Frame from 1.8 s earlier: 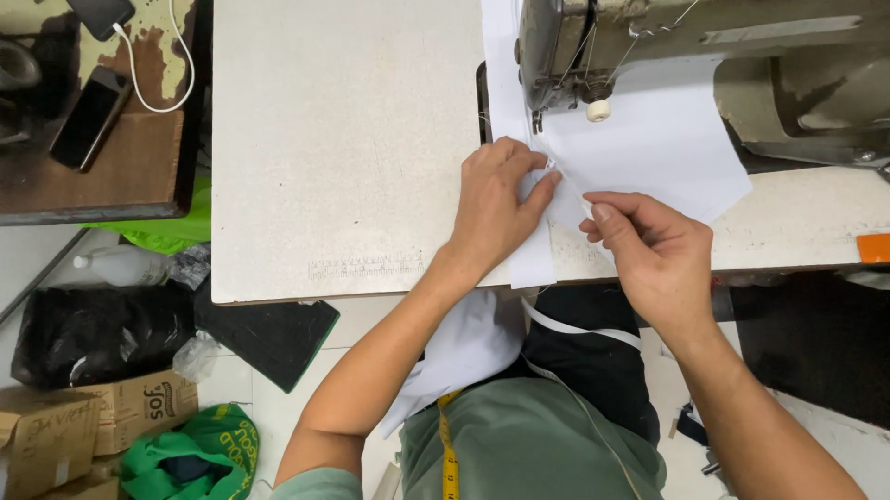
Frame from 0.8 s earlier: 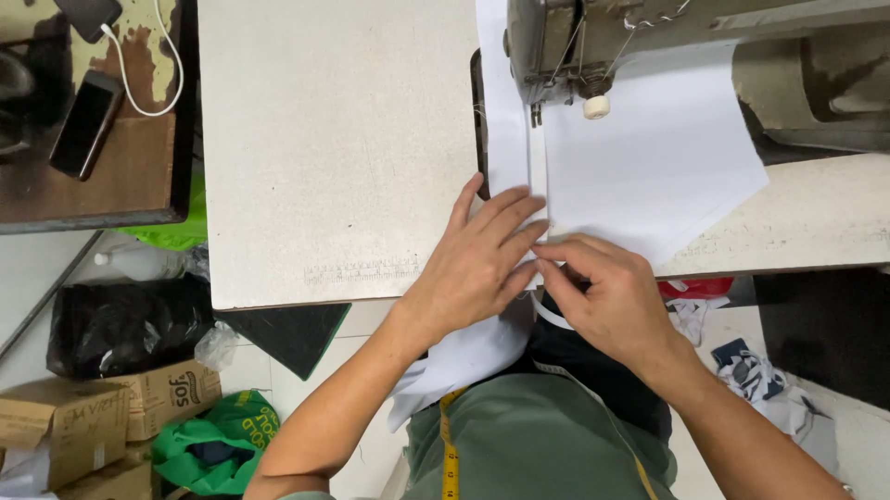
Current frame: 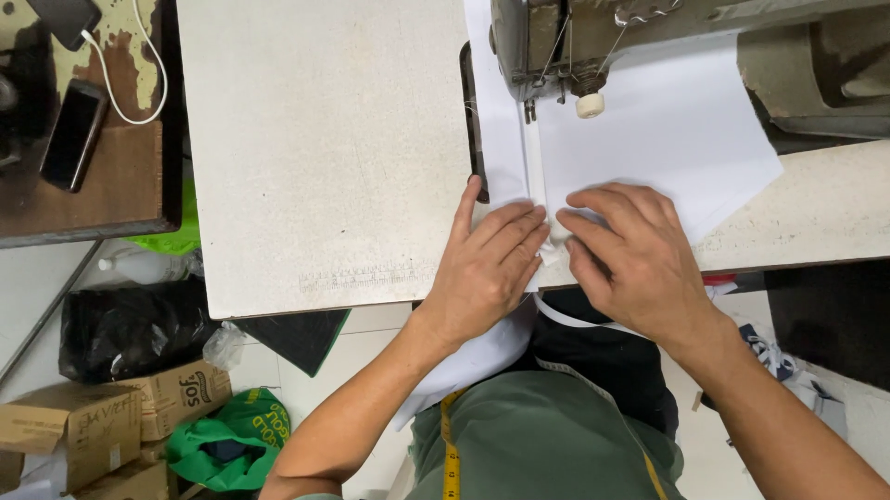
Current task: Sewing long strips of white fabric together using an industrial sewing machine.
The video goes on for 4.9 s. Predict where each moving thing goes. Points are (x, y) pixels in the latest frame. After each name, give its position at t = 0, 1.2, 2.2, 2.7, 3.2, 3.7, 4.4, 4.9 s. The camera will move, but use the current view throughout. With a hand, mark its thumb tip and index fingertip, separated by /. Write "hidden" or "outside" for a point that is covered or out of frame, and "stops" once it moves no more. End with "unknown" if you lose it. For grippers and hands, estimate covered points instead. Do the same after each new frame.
white fabric garment panel: (619, 139) (634, 117) (593, 107) (638, 97) outside (410, 13) (382, 58) (379, 61)
large metal tailor's scissors: hidden hidden hidden (889, 146) (889, 146) (840, 184) (485, 250) (475, 245)
narrow white fabric strip: (535, 181) (530, 155) (530, 142) (531, 145) hidden hidden (297, 53) (298, 57)
left hand: (546, 250)/(550, 225) (525, 182)/(519, 145) (516, 108)/(507, 64) (535, 113)/(552, 77) (510, 115)/(527, 74) (417, 143)/(408, 78) (416, 168)/(386, 175) (408, 163)/(388, 176)
right hand: (568, 237)/(559, 220) (547, 233)/(533, 193) (603, 171)/(608, 120) unknown

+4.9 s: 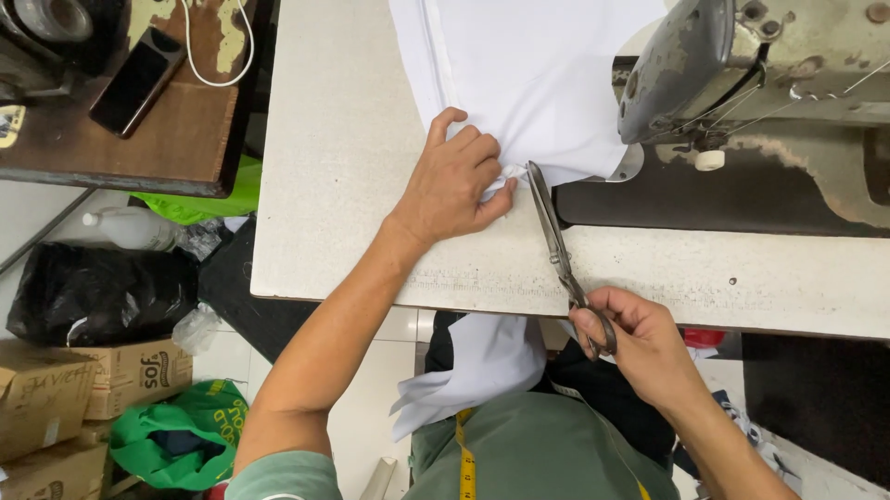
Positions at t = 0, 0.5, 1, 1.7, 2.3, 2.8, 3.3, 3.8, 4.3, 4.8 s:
white fabric garment panel: (515, 76) (530, 79) (522, 170) (525, 124) (502, 130) (326, 187) (430, 225) (495, 232) (475, 236) (454, 246)
large metal tailor's scissors: (563, 264) (679, 265) (823, 199) (829, 225) stops
narrow white fabric strip: (439, 56) (456, 72) (443, 172) (454, 145) hidden hidden hidden hidden hidden hidden
left hand: (514, 175)/(487, 183) (496, 208)/(506, 174) (521, 409)/(543, 359) (382, 25)/(412, 6) (355, 49)/(366, 55) (3, 9)/(27, 5) unknown
right hand: (574, 312)/(589, 340) (696, 355)/(685, 342) (801, 250)/(793, 250) (492, 282)/(501, 284) (531, 331)/(522, 332) (629, 297)/(594, 294) (639, 355)/(622, 343) (657, 458)/(650, 457) (735, 416)/(716, 397) (574, 200)/(574, 179)

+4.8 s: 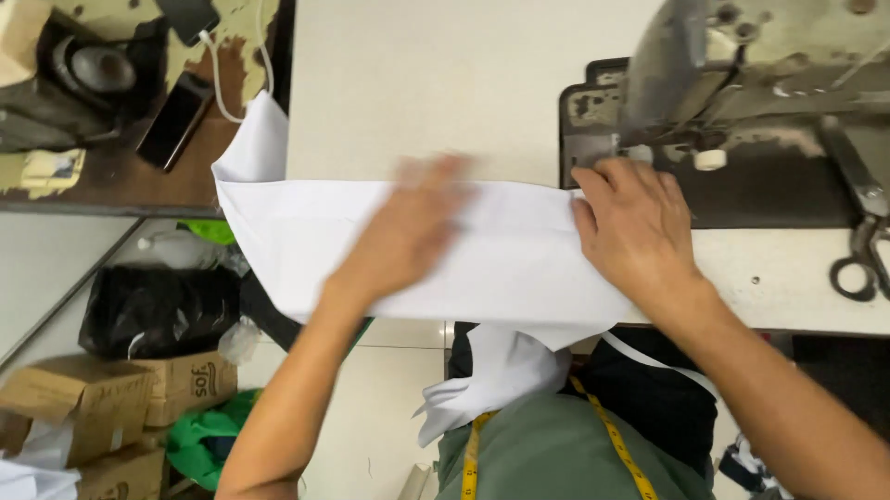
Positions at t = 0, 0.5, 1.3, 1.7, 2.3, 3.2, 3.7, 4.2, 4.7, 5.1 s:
white fabric garment panel: (466, 257) (460, 218) (719, 290) (666, 217) (662, 227) (670, 209) (683, 219) stops
left hand: (441, 225)/(457, 185) (471, 94)/(449, 59) (599, 176)/(587, 122) (539, 131)/(554, 87) (571, 112)/(574, 89) (576, 117)/(587, 120) (575, 147)/(590, 141) (563, 153)/(564, 153) (550, 158)/(553, 157) (578, 143)/(577, 145)
right hand: (583, 205)/(581, 185) (458, 358)/(476, 316) (840, 406)/(839, 404) (602, 291)/(626, 240) (662, 285)/(698, 232) (593, 236)/(613, 213) (596, 235)/(610, 217) (598, 234)/(603, 236) (594, 241)/(600, 244) (601, 261)/(606, 261)

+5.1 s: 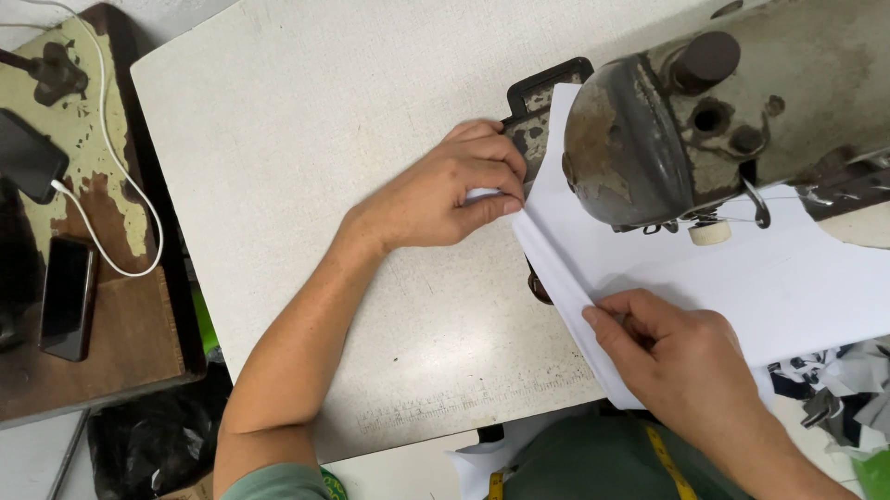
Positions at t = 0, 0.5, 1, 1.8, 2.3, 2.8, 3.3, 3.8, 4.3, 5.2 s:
white fabric garment panel: (688, 271) (684, 271) (680, 281) (684, 281) (671, 261) (705, 296) (727, 283) (719, 278) stops
left hand: (525, 209)/(525, 207) (527, 212)/(524, 207) (493, 240)/(496, 238) (532, 219)/(519, 216) (533, 210)/(522, 199) (561, 218)/(550, 191) (554, 226)/(552, 221) (546, 233)/(552, 228) (541, 229)/(547, 227) (558, 218)/(553, 217)
right hand: (598, 323)/(603, 315) (595, 321)/(604, 331) (578, 337)/(590, 335) (590, 342)/(608, 357) (614, 310)/(644, 292) (639, 254)/(664, 227) (589, 300)/(607, 271) (587, 296)/(604, 280) (588, 298)/(604, 280) (594, 303)/(603, 310)

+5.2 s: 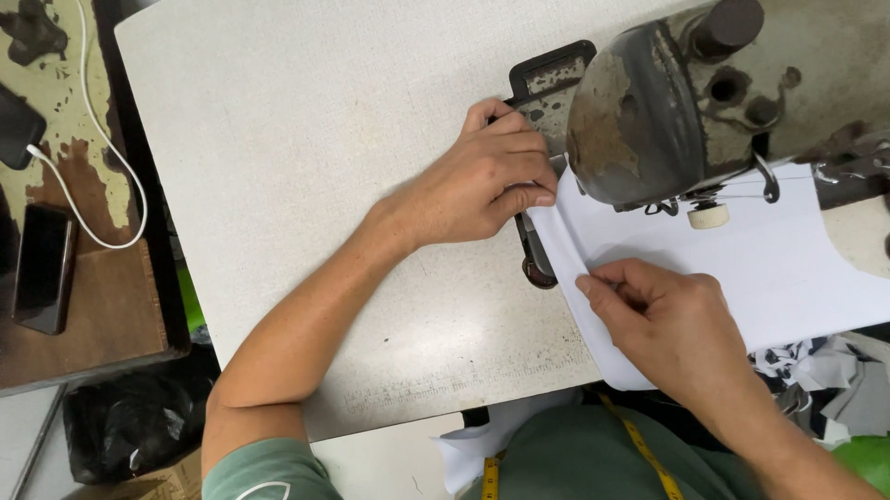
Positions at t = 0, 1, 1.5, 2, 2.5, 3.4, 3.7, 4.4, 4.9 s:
white fabric garment panel: (709, 264) (727, 265) (747, 263) (745, 284) (735, 320) (731, 372) (725, 317) (713, 301) (702, 300)
left hand: (559, 200)/(553, 199) (560, 174)/(553, 161) (552, 155)/(561, 159) (560, 212)/(566, 173) (701, 445)/(696, 424) (601, 384)/(601, 350) (615, 332)/(601, 271) (598, 261)/(571, 205) (595, 259)/(568, 205)
right hand: (589, 287)/(597, 295) (577, 291)/(572, 232) (597, 296)/(597, 243) (598, 287)/(597, 239) (603, 292)/(602, 249) (604, 299)/(591, 250) (605, 319)/(593, 269) (603, 211)/(634, 194) (636, 202)/(674, 198)

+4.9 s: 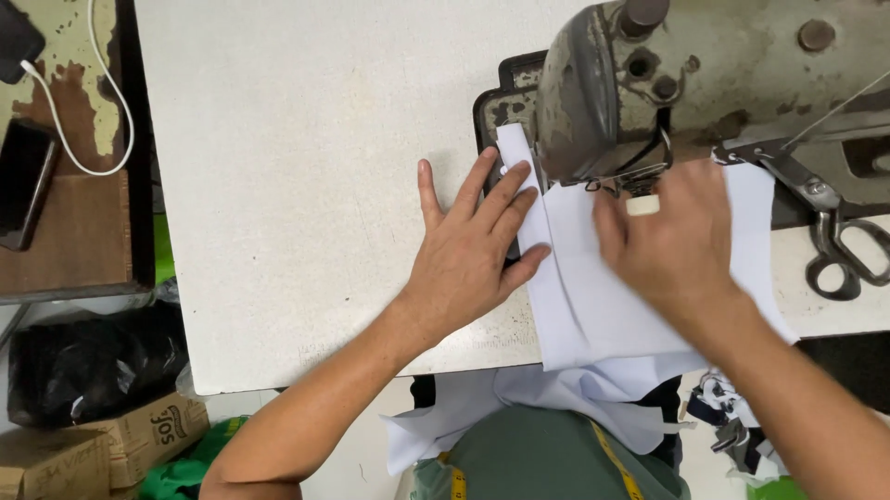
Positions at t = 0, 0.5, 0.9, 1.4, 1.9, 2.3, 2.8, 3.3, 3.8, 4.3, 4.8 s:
white fabric garment panel: (640, 299) (655, 273) (654, 272) (661, 272) (668, 274) (668, 271) (652, 296) (651, 297) (661, 305) (662, 320) (710, 353)
left hand: (548, 246)/(531, 192) (534, 182)/(523, 149) (520, 154)/(523, 144) (510, 146)/(532, 124) (544, 224)/(542, 162) (557, 207)/(552, 139) (559, 249)/(555, 200) (568, 280)/(559, 230) (566, 276)/(558, 225) (560, 454)/(556, 433) (615, 450)/(612, 455)
right hand: (597, 204)/(631, 205) (538, 286)/(544, 240) (538, 284)/(543, 233) (540, 284)/(545, 231) (544, 281)/(546, 226) (550, 263)/(558, 214) (573, 225)/(591, 191) (603, 189)/(651, 194) (754, 337)/(773, 311) (715, 381)/(710, 360) (852, 418)/(863, 398)

